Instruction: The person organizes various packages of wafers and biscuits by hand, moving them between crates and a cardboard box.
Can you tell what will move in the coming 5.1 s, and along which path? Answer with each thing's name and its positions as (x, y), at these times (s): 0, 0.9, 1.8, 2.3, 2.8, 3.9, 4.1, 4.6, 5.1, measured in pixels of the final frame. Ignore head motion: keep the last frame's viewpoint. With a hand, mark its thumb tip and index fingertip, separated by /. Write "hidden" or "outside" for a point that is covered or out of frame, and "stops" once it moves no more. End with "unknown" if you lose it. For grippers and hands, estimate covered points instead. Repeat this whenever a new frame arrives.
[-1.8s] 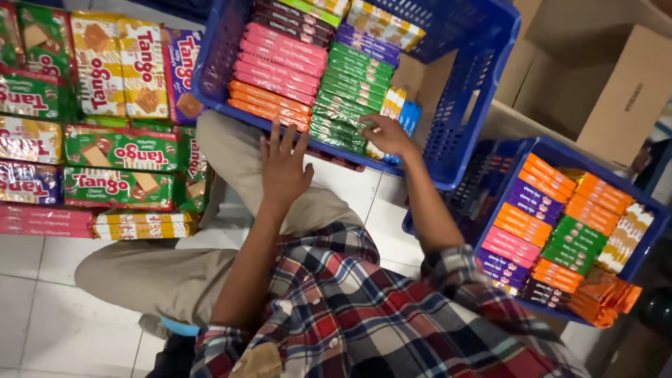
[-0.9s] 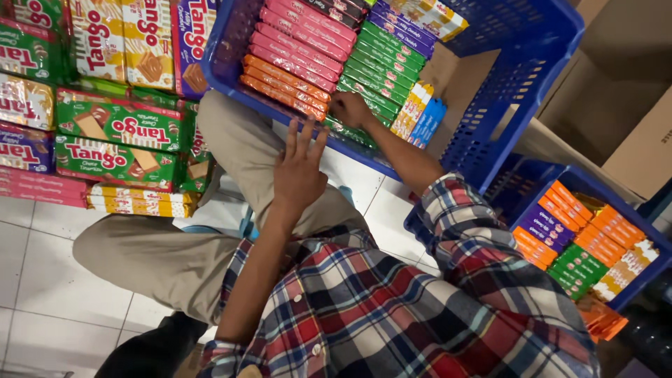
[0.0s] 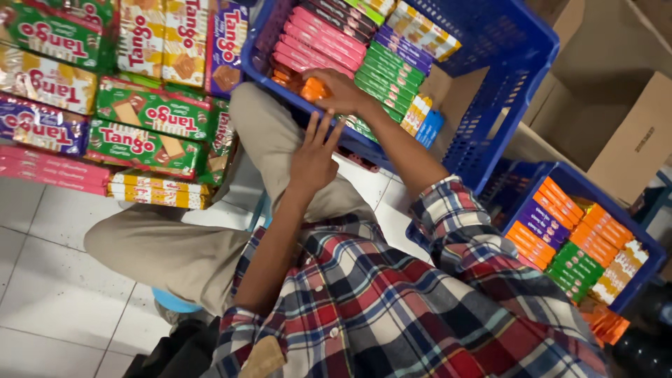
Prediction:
orange Tango wafer packs: (307, 85) (273, 47) outside outside outside stops
pink Tango wafer packs: (311, 60) (311, 60) (311, 60) (311, 60) (311, 60) (300, 62) (297, 62) (331, 86) (281, 90)
left hand: (329, 162)/(347, 121) (326, 104)/(261, 60) (59, 32)/outside (71, 11)/outside (266, 101)/(280, 75) (283, 149)/(300, 106) (283, 147)/(300, 103) (287, 149)/(301, 103) (275, 126)/(309, 98)
right hand: (316, 106)/(294, 78) (283, 80)/outside (233, 142)/(227, 115) (227, 139)/(224, 112) (245, 145)/(245, 128) (319, 67)/(322, 61) (316, 72)/(318, 63) (340, 94)/(356, 76) (317, 105)/(317, 74)

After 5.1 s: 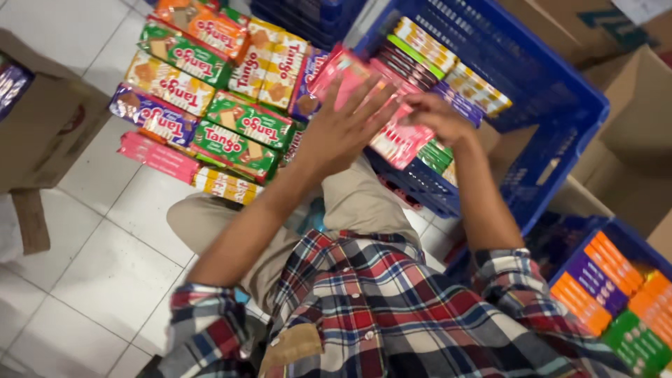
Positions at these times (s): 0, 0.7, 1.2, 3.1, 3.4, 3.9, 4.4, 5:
pink Tango wafer packs: (372, 107) (268, 72) (265, 94) (258, 96) stops
pink Tango wafer packs: (388, 90) (388, 90) (388, 90) (388, 90) (375, 88) (379, 89) (375, 87) (416, 94)
left hand: (368, 128)/(403, 107) (265, 78)/(279, 45) (268, 112)/(283, 76) (364, 131)/(364, 125) (364, 157)/(361, 123) (366, 118)/(364, 116) (363, 150)/(363, 126) (366, 159)/(365, 119)
right hand: (396, 124)/(397, 104) (315, 167)/(322, 128) (314, 169)/(320, 127) unknown

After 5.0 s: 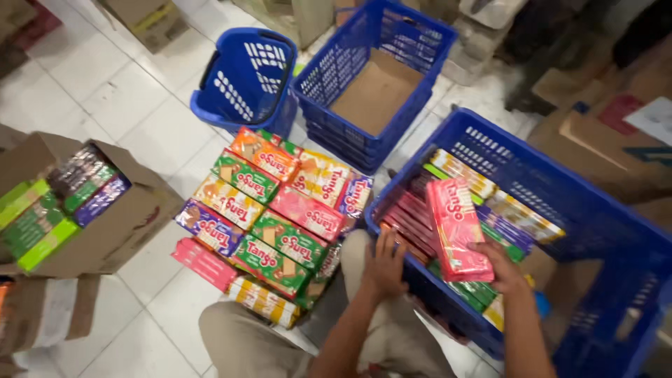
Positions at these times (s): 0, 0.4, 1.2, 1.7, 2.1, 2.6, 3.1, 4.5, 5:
pink Tango wafer packs: (459, 230) (396, 257) (329, 187) (324, 187) (319, 184) (320, 184) (318, 193) stops
left hand: (407, 292)/(406, 248) (373, 261)/(337, 231) (331, 180)/(285, 188) (316, 181)/(285, 174) (365, 198)/(364, 185) (370, 201)/(368, 182) (404, 266)/(405, 246) (242, 300)/(237, 303) (250, 299)/(245, 295)
right hand: (468, 250)/(468, 239) (402, 288)/(423, 257) (351, 293)/(362, 255) (369, 272)/(373, 246) (347, 294)/(357, 252) (348, 293)/(361, 253) (361, 296)/(370, 269) (329, 258)/(320, 265) (334, 262)/(325, 262)

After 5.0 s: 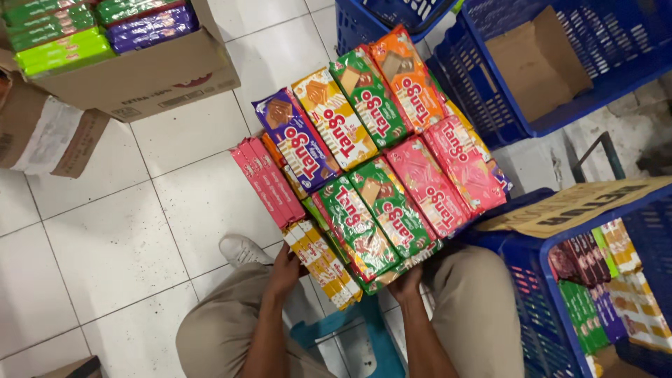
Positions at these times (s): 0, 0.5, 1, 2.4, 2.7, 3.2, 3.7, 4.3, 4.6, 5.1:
carton piled with assorted Tango wafers: (369, 166) (361, 168) (345, 150) (336, 119) stops
light blue plastic stool: (355, 334) (355, 334) (355, 334) (355, 334) (355, 334) (355, 334) (355, 334) (398, 377) outside outside
left hand: (305, 249)/(294, 237) (296, 261)/(292, 243) (297, 273)/(289, 256) (574, 306)/(571, 284) (571, 323)/(564, 294) (558, 310)/(547, 278) (556, 310)/(545, 278) (581, 347)/(590, 345) (567, 334)/(579, 336) outside
right hand: (412, 251)/(394, 243) (405, 260)/(385, 249) (392, 262)/(383, 255) outside outside outside outside outside outside outside

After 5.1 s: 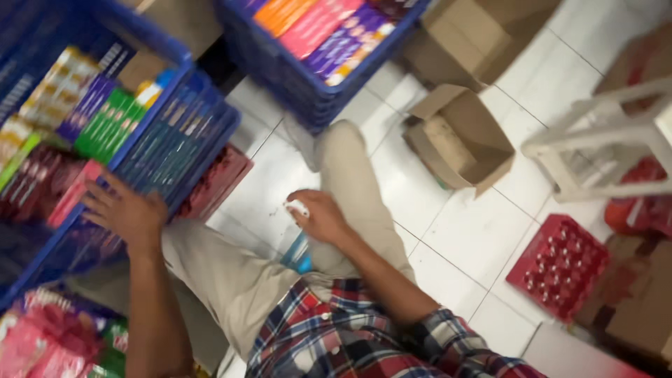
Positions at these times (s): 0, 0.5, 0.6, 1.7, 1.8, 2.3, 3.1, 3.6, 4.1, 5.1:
small open cardboard box: (460, 140) (460, 140) (460, 140) (459, 130) (460, 128) (467, 108) (263, 191) (248, 199) (266, 190) (282, 173)
left hand: (157, 199)/(112, 170) (375, 192)/(376, 173) (375, 192)/(373, 175) (401, 171)/(392, 155) (408, 164)/(398, 140) (362, 156)/(354, 123) (230, 262)/(223, 251) (236, 259)/(225, 254) (253, 245)/(239, 237) (278, 231)/(271, 224)
right hand: (294, 218)/(290, 204) (398, 215)/(398, 204) (420, 199)/(421, 198) (475, 184)/(478, 181) (479, 189)/(481, 186) (515, 204)/(532, 183) (325, 194)/(323, 171) (296, 185)/(291, 172) (305, 174)/(306, 159) (305, 199)/(312, 176)

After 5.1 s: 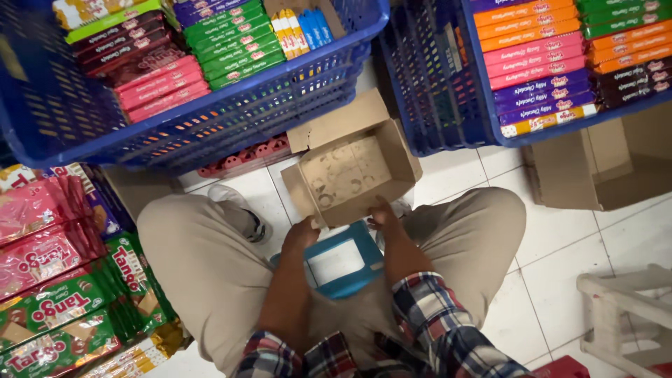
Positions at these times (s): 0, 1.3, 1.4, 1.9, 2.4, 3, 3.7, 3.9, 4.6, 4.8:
dark brown chocolate wafer packs: (126, 47) (126, 47) (126, 47) (134, 44) (144, 52) (142, 31) (381, 164) (357, 170) (330, 162) (327, 155)
left hand: (323, 227)/(317, 214) (126, 141)/(127, 135) (123, 128)/(134, 144) (145, 130)/(149, 148) (147, 124)/(151, 146) (140, 126)/(143, 145) (124, 115)/(106, 120) (189, 143)/(140, 107) (206, 147)/(125, 116) (203, 157)/(121, 122)
right hand: (363, 211)/(379, 191) (321, 161)/(309, 137) (289, 117)/(279, 100) (169, 51)/(148, 28) (174, 48)/(137, 25) (163, 48)/(162, 9) (390, 188)/(400, 151) (367, 188)/(369, 161) (329, 156)/(323, 148) (332, 169)/(321, 144)

